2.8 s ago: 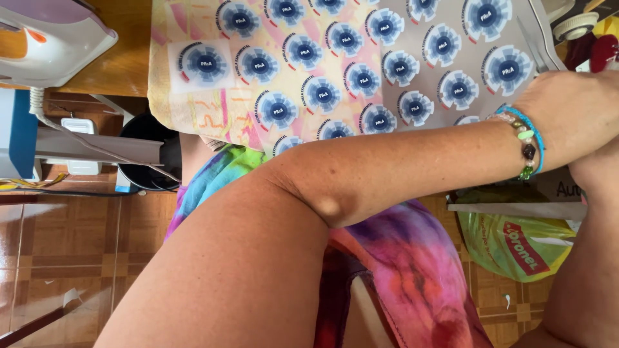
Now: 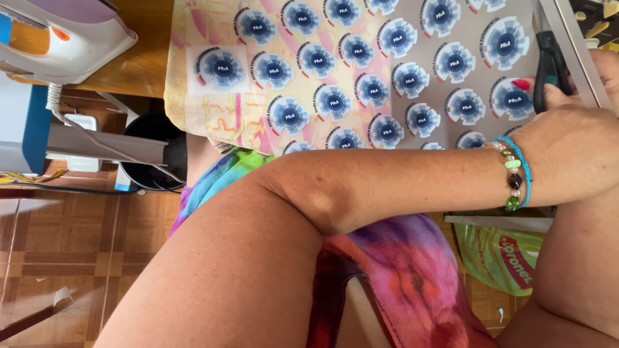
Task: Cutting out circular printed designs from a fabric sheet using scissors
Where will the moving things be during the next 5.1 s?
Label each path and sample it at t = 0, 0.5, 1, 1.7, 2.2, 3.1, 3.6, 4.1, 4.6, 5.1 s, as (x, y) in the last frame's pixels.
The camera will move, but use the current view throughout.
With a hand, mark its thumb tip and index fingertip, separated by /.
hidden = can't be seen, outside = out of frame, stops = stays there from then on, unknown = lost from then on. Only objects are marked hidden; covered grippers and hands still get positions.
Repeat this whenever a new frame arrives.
translucent sheet of blue circular logos: (401, 72) (397, 69) (393, 68) (392, 67) (390, 72) (390, 67) (388, 65) stops
black-handled scissors: hidden hidden (525, 42) (521, 32) (518, 34) (514, 29) (511, 21) (502, 12) (495, 9) (497, 7)
narrow translucent edge strip: (578, 53) (574, 55) (564, 61) (569, 68) (566, 79) (554, 84) (556, 88) (553, 88) (544, 91) (546, 93)
left hand: (555, 99)/(549, 103) (585, 152)/(576, 154) (591, 174)/(583, 178) (591, 188)/(586, 186) (587, 202)/(584, 200) (596, 220)/(587, 216) (586, 233)/(583, 227) (600, 237)/(580, 232) (585, 251)/(572, 239) (581, 261)/(577, 248)

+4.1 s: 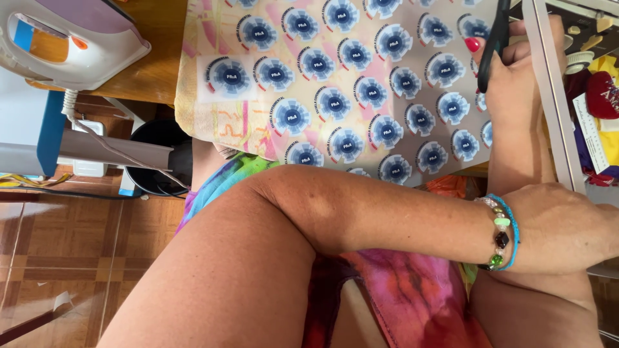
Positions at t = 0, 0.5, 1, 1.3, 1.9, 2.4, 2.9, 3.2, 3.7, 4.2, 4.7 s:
translucent sheet of blue circular logos: (389, 72) (389, 74) (389, 74) (388, 73) (389, 73) (387, 73) (387, 73) (385, 73) (373, 102) stops
black-handled scissors: (500, 26) (493, 23) (495, 21) (497, 16) (507, 14) (522, 12) (525, 14) (524, 14) (610, 81) (601, 95) (475, 104)
narrow translucent edge strip: (551, 97) (543, 100) (545, 102) (545, 104) (546, 111) (543, 115) (530, 116) (513, 117) (508, 125) (470, 125) (401, 112)
left hand: (603, 241)/(583, 236) (589, 255)/(576, 243) (586, 266)/(582, 252) (578, 265)/(591, 265) (584, 279)/(593, 280) (583, 287)/(591, 295) (526, 287)/(535, 298) (490, 292)/(504, 298) (481, 131)/(490, 133) (408, 149)/(419, 153) (392, 70)/(410, 75)
right hand: (478, 38)/(512, 30) (475, 38)/(511, 26) (470, 34)/(508, 25) (477, 27)/(510, 20) (485, 27)/(523, 10) (499, 18)/(534, 1) (528, 6)/(541, 6) (542, 0)/(534, 12) (573, 95)/(566, 73) (549, 102)/(592, 88) (442, 143)/(471, 107)

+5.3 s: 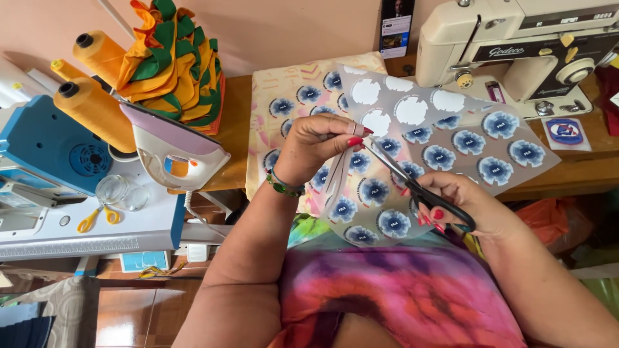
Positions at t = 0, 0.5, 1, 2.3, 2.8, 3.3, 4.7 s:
translucent sheet of blue circular logos: (411, 145) (411, 145) (411, 145) (411, 145) (411, 145) (411, 145) (401, 118)
black-handled scissors: (411, 184) (412, 188) (417, 184) hidden hidden hidden (440, 224)
narrow translucent edge strip: (344, 150) (349, 154) (362, 157) (244, 231) (242, 214) hidden hidden
left hand: (359, 140)/(362, 132) (364, 150)/(365, 138) (373, 166)/(373, 154) (244, 237)/(243, 241) (254, 222)/(249, 221) (258, 216)/(255, 216) (355, 146)/(363, 138)

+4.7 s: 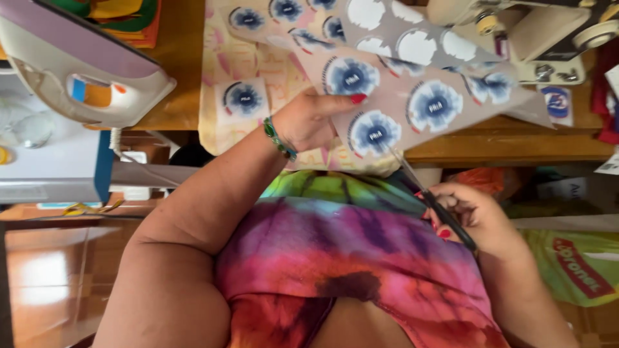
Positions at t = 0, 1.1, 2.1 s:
translucent sheet of blue circular logos: (392, 63) (393, 77) (394, 79)
black-handled scissors: (427, 196) (421, 177) (417, 174)
left hand: (359, 102)/(369, 92) (357, 111)/(366, 100) (357, 123)/(360, 124)
right hand: (439, 236)/(431, 194) (421, 205)/(420, 175) (415, 202)/(417, 179)

